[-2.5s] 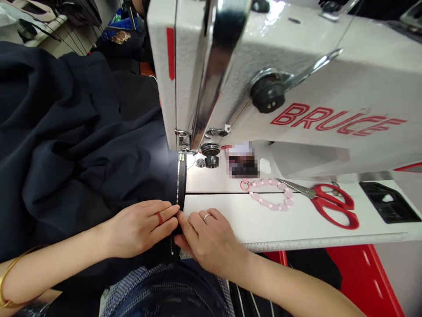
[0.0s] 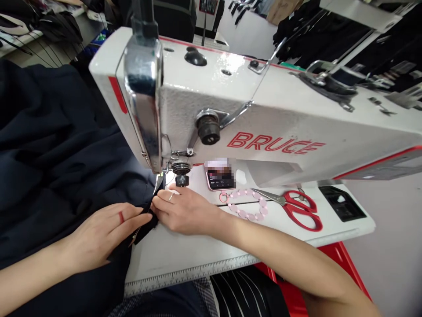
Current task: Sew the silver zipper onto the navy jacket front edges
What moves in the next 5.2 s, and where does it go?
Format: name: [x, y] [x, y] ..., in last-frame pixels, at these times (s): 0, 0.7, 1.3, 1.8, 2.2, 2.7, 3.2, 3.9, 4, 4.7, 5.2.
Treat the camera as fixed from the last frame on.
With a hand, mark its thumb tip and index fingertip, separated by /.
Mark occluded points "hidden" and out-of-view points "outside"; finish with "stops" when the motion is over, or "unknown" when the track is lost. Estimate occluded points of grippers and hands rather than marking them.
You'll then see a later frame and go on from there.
navy jacket: [59, 167] [67, 163] [49, 173] [52, 170] [49, 171] [34, 173] [36, 168] [31, 172] [34, 170] [77, 158] [80, 159]
left hand: [133, 224]/[151, 215] [144, 208]/[164, 204] [144, 217]/[155, 213] [146, 217]/[156, 213] [149, 219]/[156, 214] [146, 197]/[151, 192] [133, 189]/[125, 196] [148, 215]/[157, 198] [149, 214]/[158, 203] [152, 201]/[153, 201] [148, 200]/[165, 199]
right hand: [159, 209]/[159, 208] [159, 220]/[157, 215] [153, 224]/[161, 211] [155, 221]/[162, 208] [156, 219]/[165, 213] [157, 219]/[157, 214] [161, 219]/[160, 218] [163, 219]/[159, 220] [162, 219]/[159, 220] [162, 208]/[161, 208] [158, 214]/[159, 213]

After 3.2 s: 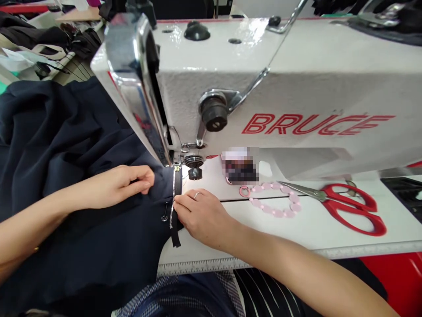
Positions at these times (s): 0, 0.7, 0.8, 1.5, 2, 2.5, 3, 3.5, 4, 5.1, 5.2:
navy jacket: [76, 167] [74, 170] [76, 169] [105, 157] [107, 158] [105, 158] [106, 157] [104, 159] [98, 158] [91, 160] [91, 160]
left hand: [152, 183]/[146, 190] [167, 207]/[174, 191] [168, 207]/[176, 196] [170, 195]/[170, 195] [166, 193]/[182, 193] [165, 195]/[179, 194] [166, 195]/[179, 193] [167, 195]/[177, 195] [168, 193]/[173, 196] unknown
right hand: [179, 212]/[178, 211] [181, 212]/[178, 213] [180, 212]/[178, 213] [180, 201]/[179, 201] [175, 207]/[177, 206] [176, 196]/[182, 190] [176, 199]/[182, 192] [176, 199]/[182, 192] [177, 200]/[180, 191] stops

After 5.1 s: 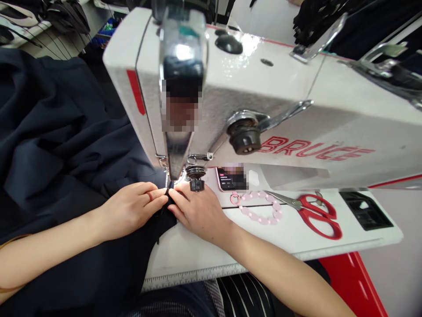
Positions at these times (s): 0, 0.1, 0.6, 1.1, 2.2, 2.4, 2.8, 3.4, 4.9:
navy jacket: [69, 158] [69, 159] [64, 159] [69, 158] [59, 159] [60, 159] [64, 151] [23, 196] [39, 155]
silver zipper on black tape: [167, 203] [166, 203] [165, 199] [165, 198] [168, 206] [167, 206] [169, 196] [167, 192] [163, 185]
right hand: [169, 207]/[170, 195] [169, 207]/[170, 195] [170, 206]/[170, 196] [170, 205]/[171, 197] [172, 202]/[167, 201] [173, 202]/[168, 205] [174, 192]/[168, 196] [173, 192]/[164, 187] [159, 189]/[165, 189]

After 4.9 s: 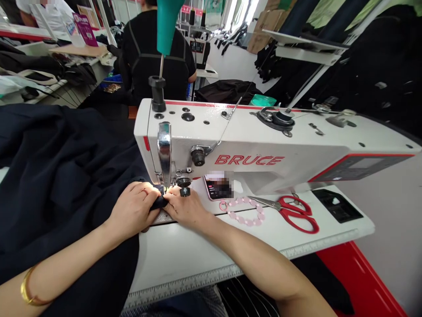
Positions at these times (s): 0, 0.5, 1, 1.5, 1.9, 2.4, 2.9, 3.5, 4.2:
navy jacket: [73, 180] [63, 192] [54, 198] [50, 194] [61, 189] [73, 180] [73, 178] [73, 177] [58, 201]
left hand: [159, 204]/[159, 197] [159, 203]/[159, 199] [157, 201]/[160, 195] [142, 201]/[153, 199] [151, 226]/[152, 229] [153, 226]/[161, 220] [158, 226]/[165, 203] [158, 224]/[163, 203] [156, 226]/[161, 207]
right hand: [159, 201]/[164, 203] [161, 203]/[165, 205] [161, 201]/[163, 204] [161, 207]/[162, 207] [174, 202]/[165, 200] [168, 217]/[166, 219] stops

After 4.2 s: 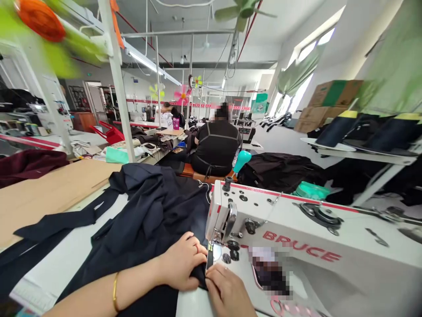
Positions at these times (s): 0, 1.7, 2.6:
navy jacket: [148, 225] [145, 227] [160, 211]
left hand: [199, 285]/[206, 265] [192, 282]/[205, 269] [200, 278]/[199, 283]

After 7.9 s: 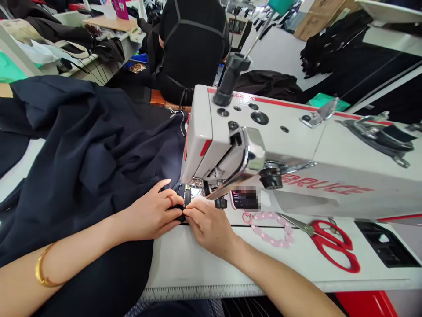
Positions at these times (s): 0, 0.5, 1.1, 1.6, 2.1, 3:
navy jacket: [99, 158] [100, 162] [96, 173] [89, 177] [82, 182] [101, 160]
right hand: [189, 215]/[184, 218] [189, 213]/[184, 215] [179, 212]/[174, 212] unknown

